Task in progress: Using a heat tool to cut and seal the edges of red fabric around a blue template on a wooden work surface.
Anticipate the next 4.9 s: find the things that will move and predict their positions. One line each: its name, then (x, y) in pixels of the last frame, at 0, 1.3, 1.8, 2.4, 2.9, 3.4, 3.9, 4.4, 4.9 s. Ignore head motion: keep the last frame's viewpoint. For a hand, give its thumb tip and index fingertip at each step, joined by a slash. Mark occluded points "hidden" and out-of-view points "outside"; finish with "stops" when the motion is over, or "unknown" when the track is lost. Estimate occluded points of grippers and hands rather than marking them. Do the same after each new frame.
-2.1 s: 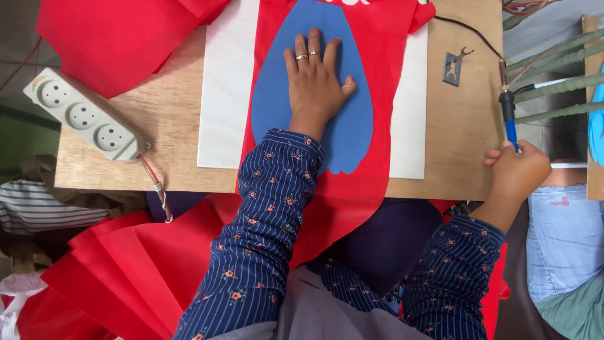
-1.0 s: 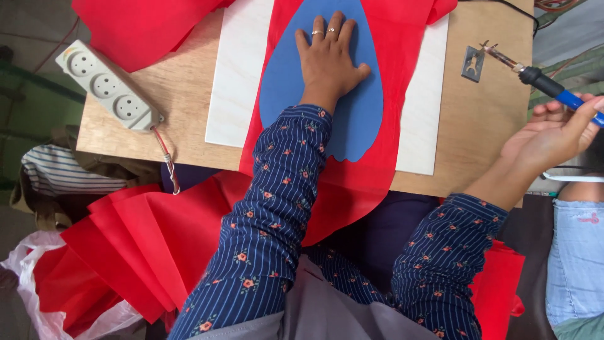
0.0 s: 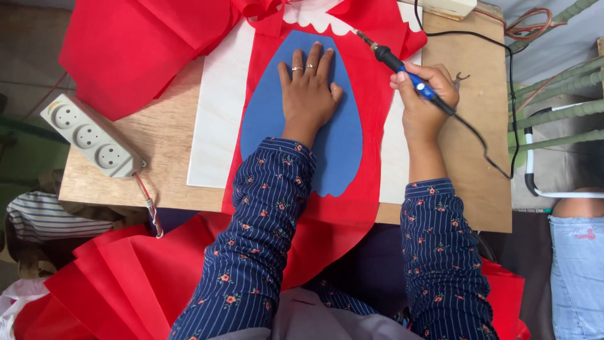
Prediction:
blue and black soldering iron: (402, 72) (409, 32) (405, 32) (403, 31) (404, 30) (398, 28) (394, 27) (387, 26) (383, 25)
right hand: (401, 71)/(404, 67) (421, 23)/(417, 25) (419, 23)/(415, 24) (417, 22)/(413, 25) (417, 22)/(415, 24) (410, 19)/(410, 21) (405, 16)/(404, 20) (399, 15)/(397, 19) (394, 14)/(394, 18)

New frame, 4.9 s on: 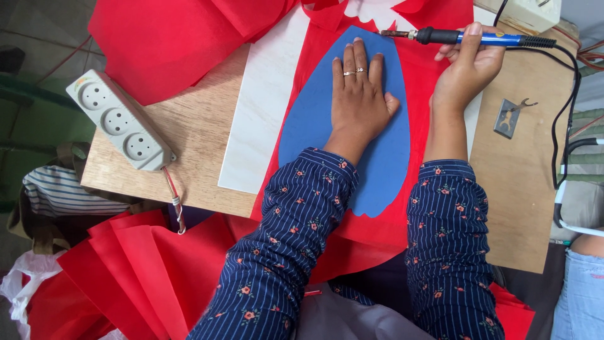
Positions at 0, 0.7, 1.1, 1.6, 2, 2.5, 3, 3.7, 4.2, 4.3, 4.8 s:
blue and black soldering iron: (460, 37) (453, 34) (449, 33) (444, 31) (440, 28) (436, 27) (437, 17) outside outside outside outside
right hand: (477, 27)/(473, 31) (469, 26)/(467, 27) (464, 21)/(459, 25) (459, 19)/(456, 22) (456, 16)/(450, 21) (452, 14)/(448, 20) (452, 2)/(449, 8) outside outside stops

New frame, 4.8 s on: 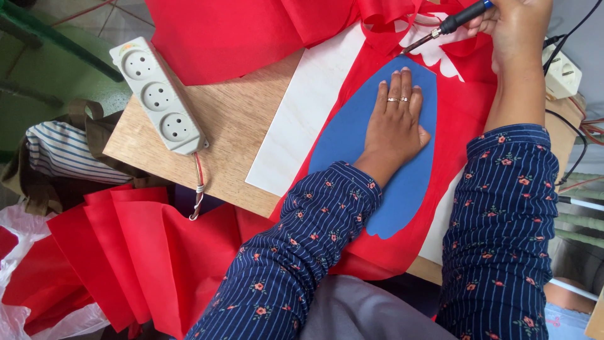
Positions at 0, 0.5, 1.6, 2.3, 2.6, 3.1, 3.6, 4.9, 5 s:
blue and black soldering iron: (467, 14) (465, 17) (462, 17) (456, 19) (452, 20) (449, 21) (445, 23) (437, 28) (436, 28)
right hand: outside outside outside outside outside outside outside/(468, 2) (454, 1)/(457, 6) (452, 2)/(458, 8)

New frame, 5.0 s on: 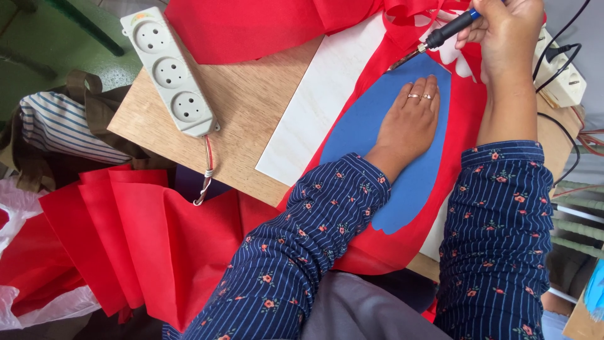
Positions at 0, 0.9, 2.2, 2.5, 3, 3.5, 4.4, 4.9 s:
blue and black soldering iron: (457, 25) (452, 28) (447, 31) (446, 32) (602, 29) (490, 79) (483, 56) (471, 39)
left hand: (434, 111)/(439, 86) (433, 112)/(439, 87) (434, 112)/(439, 86) (434, 113)/(439, 87) (426, 111)/(432, 86) (412, 118)/(413, 108) (397, 148)/(386, 106) (401, 147)/(387, 105)
right hand: outside/(482, 6) (468, 3)/(473, 13) (463, 4)/(467, 14) (461, 3)/(465, 16) outside (515, 89)/(501, 79) (515, 39)/(505, 45) (489, 15)/(487, 25)

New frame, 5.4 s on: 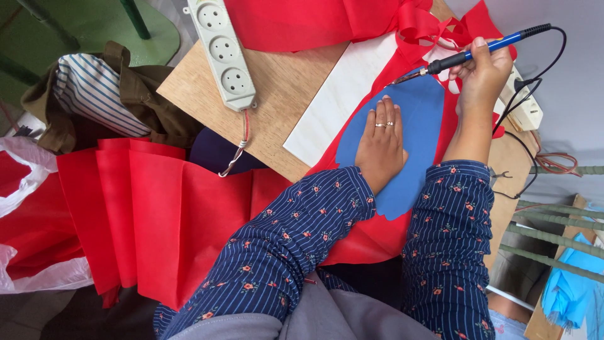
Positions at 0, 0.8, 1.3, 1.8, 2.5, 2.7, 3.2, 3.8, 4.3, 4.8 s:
blue and black soldering iron: (465, 56) (458, 57) (454, 58) (450, 57) (445, 57) (442, 57) (438, 56) (434, 57) (430, 57) (476, 61)
right hand: (480, 38)/(476, 47) (470, 39)/(468, 45) (466, 40)/(464, 44) (460, 39)/(458, 45) (452, 40)/(451, 43) (450, 38)/(449, 43) (446, 37)/(445, 43) (442, 37)/(441, 44) (437, 37)/(439, 44) (498, 51)/(485, 56)

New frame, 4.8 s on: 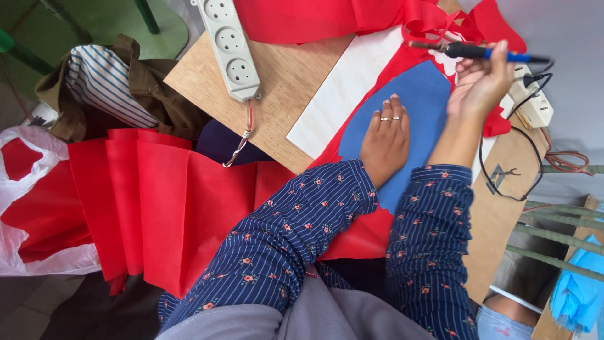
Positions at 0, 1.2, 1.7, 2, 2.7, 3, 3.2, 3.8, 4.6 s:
blue and black soldering iron: (481, 53) (445, 77) (452, 65) (448, 59) (444, 55) (440, 56) (438, 57) (439, 56) (434, 55)
left hand: (404, 128)/(403, 105) (389, 143)/(383, 115) stops
right hand: (504, 42)/(491, 47) (465, 67)/(453, 67) (472, 48)/(467, 49) (465, 38)/(460, 43) (456, 35)/(452, 38) (452, 35)/(450, 39) (449, 36)/(448, 41) (451, 35)/(449, 40) (442, 34)/(442, 41)

